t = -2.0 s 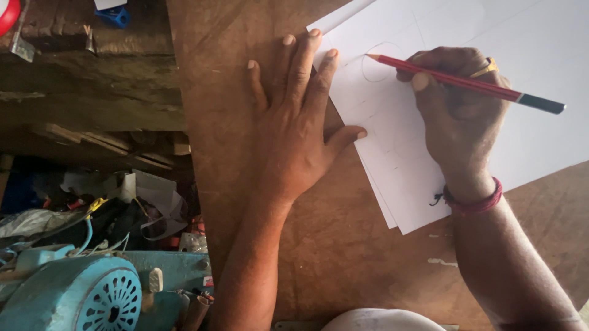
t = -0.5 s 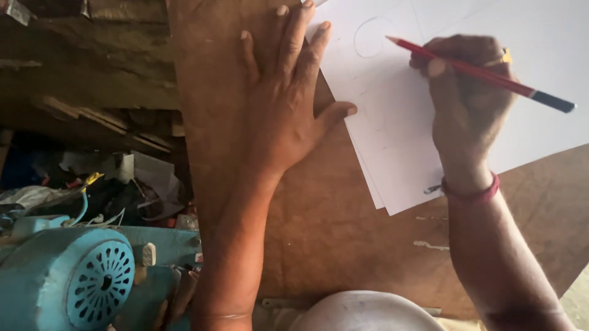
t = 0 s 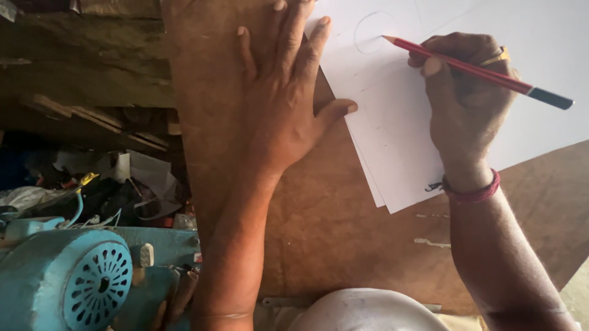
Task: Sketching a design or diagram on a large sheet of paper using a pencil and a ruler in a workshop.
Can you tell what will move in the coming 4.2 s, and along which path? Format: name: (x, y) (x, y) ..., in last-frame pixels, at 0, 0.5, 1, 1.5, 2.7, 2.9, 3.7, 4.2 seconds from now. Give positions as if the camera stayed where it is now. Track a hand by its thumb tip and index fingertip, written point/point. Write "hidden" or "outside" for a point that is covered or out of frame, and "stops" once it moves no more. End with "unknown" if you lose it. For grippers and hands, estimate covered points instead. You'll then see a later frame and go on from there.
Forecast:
red pencil with dark end: (478, 71) (477, 80) (470, 86) (467, 88) (455, 82) (456, 84) (466, 89) (473, 88)
right hand: (432, 54)/(440, 46) (432, 64)/(439, 55) (425, 72)/(432, 61) (420, 72)/(428, 64) (409, 68)/(413, 58) (412, 71)/(415, 63) (421, 76)/(426, 65) (423, 72)/(432, 64)

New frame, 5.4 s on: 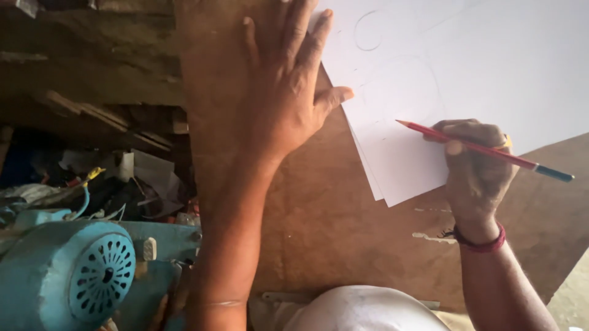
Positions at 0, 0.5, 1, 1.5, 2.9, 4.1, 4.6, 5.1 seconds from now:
red pencil with dark end: (485, 150) (471, 133) (461, 108) (459, 110) (464, 110) (466, 100) (478, 93) (489, 91)
right hand: (448, 141)/(450, 137) (431, 125)/(438, 121) (420, 107)/(424, 104) (419, 107)/(424, 107) (419, 106)/(421, 106) (419, 93)/(423, 84) (435, 83)/(445, 74) (448, 78)/(458, 73)

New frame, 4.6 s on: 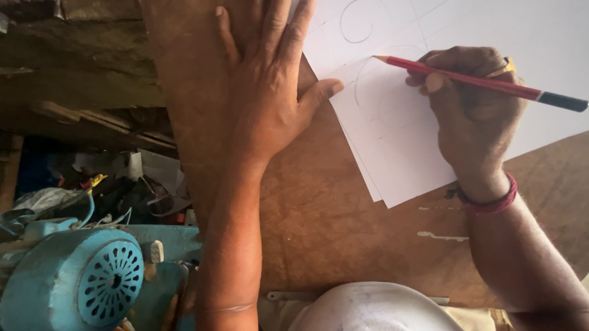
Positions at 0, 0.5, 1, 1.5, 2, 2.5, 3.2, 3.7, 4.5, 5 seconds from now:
red pencil with dark end: (480, 82) (493, 78) (512, 75) (490, 85) (477, 87) (506, 82) (529, 93) (534, 108) (541, 128) (542, 142)
right hand: (433, 73)/(443, 62) (447, 67)/(458, 60) (467, 64)/(481, 61) (448, 74)/(459, 63) (429, 78)/(438, 69) (456, 69)/(468, 61) (483, 77)/(499, 71) (494, 91)/(503, 89) (502, 108)/(510, 106) (504, 124)/(513, 122)

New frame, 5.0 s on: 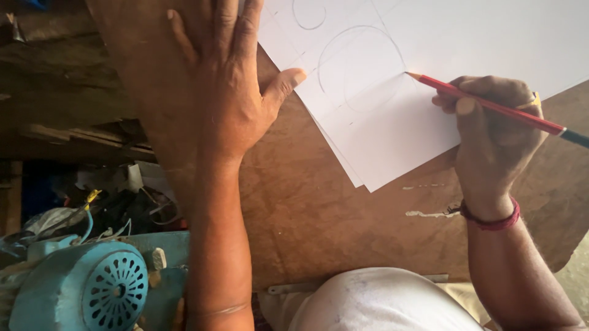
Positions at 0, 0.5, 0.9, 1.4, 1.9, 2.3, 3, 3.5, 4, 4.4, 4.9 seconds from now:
red pencil with dark end: (502, 109) (497, 124) (485, 136) (468, 142) (451, 142) (440, 137) (433, 113) (440, 87) (440, 44) (415, 21) (404, 23)
left hand: (304, 74)/outside (302, 73)/outside (302, 74)/outside (304, 71)/outside (306, 70)/outside (304, 70)/outside (297, 72)/outside (301, 68)/outside (294, 71)/outside (293, 80)/outside (295, 82)/outside
right hand: (464, 95)/(472, 91) (459, 108)/(466, 100) (446, 122)/(452, 113) (430, 131)/(432, 127) (413, 133)/(417, 128) (402, 128)/(406, 125) (393, 106)/(400, 96) (398, 80)/(410, 73) (402, 41)/(415, 35) (370, 22)/(387, 13) (363, 21)/(381, 14)

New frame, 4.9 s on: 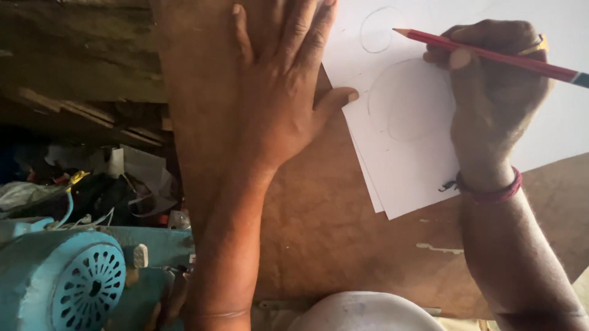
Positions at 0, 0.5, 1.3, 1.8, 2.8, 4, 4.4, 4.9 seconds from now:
red pencil with dark end: (498, 57) (499, 57) (499, 66) (498, 75) (553, 138) outside outside outside
large white sheet with spiral sketches: (557, 55) (557, 55) (557, 55) (557, 55) (557, 55) (522, 85) (493, 83) (528, 47)
left hand: (354, 94)/outside (351, 94)/outside (353, 93)/outside (353, 94)/outside (355, 95)/outside (358, 171)/(316, 114) (383, 222)/(353, 173) (370, 181)/(345, 126)
right hand: (456, 46)/(472, 43) (456, 47)/(471, 41) (456, 56)/(473, 51) (454, 64)/(470, 59) (519, 128)/(533, 116) (573, 156)/outside outside (586, 122)/outside

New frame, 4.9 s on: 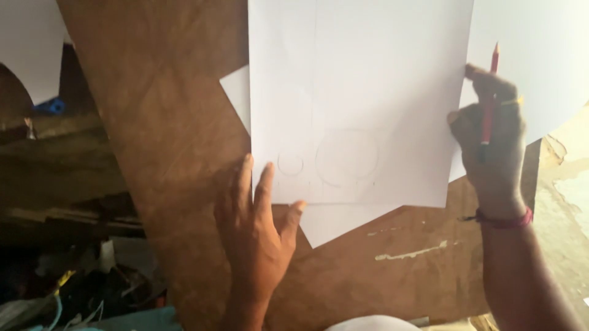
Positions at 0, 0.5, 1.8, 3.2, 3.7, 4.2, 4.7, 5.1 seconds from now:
red pencil with dark end: (490, 103) (502, 127) (549, 33) (420, 156) (434, 111) (435, 163) (435, 144) (431, 143)
large white sheet with spiral sketches: (359, 83) (365, 59) (303, 99) (349, 90) (338, 68) (330, 79) stops
large white sheet with faint lines: (529, 60) (529, 60) (463, 73) (341, 243) stops
left hand: (302, 201)/(266, 162) (274, 118)/(273, 85) (260, 244)/(252, 223) (323, 181)/(276, 127) (330, 155)/(275, 101) (327, 149)/(284, 68) (323, 156)/(290, 74) (323, 155)/(290, 76)
right hand: (458, 115)/(478, 87) (480, 123)/(503, 92) (493, 33)/outside (380, 170)/(403, 138) (387, 136)/(424, 92) (416, 157)/(407, 129) (395, 131)/(399, 123) (388, 132)/(389, 127)

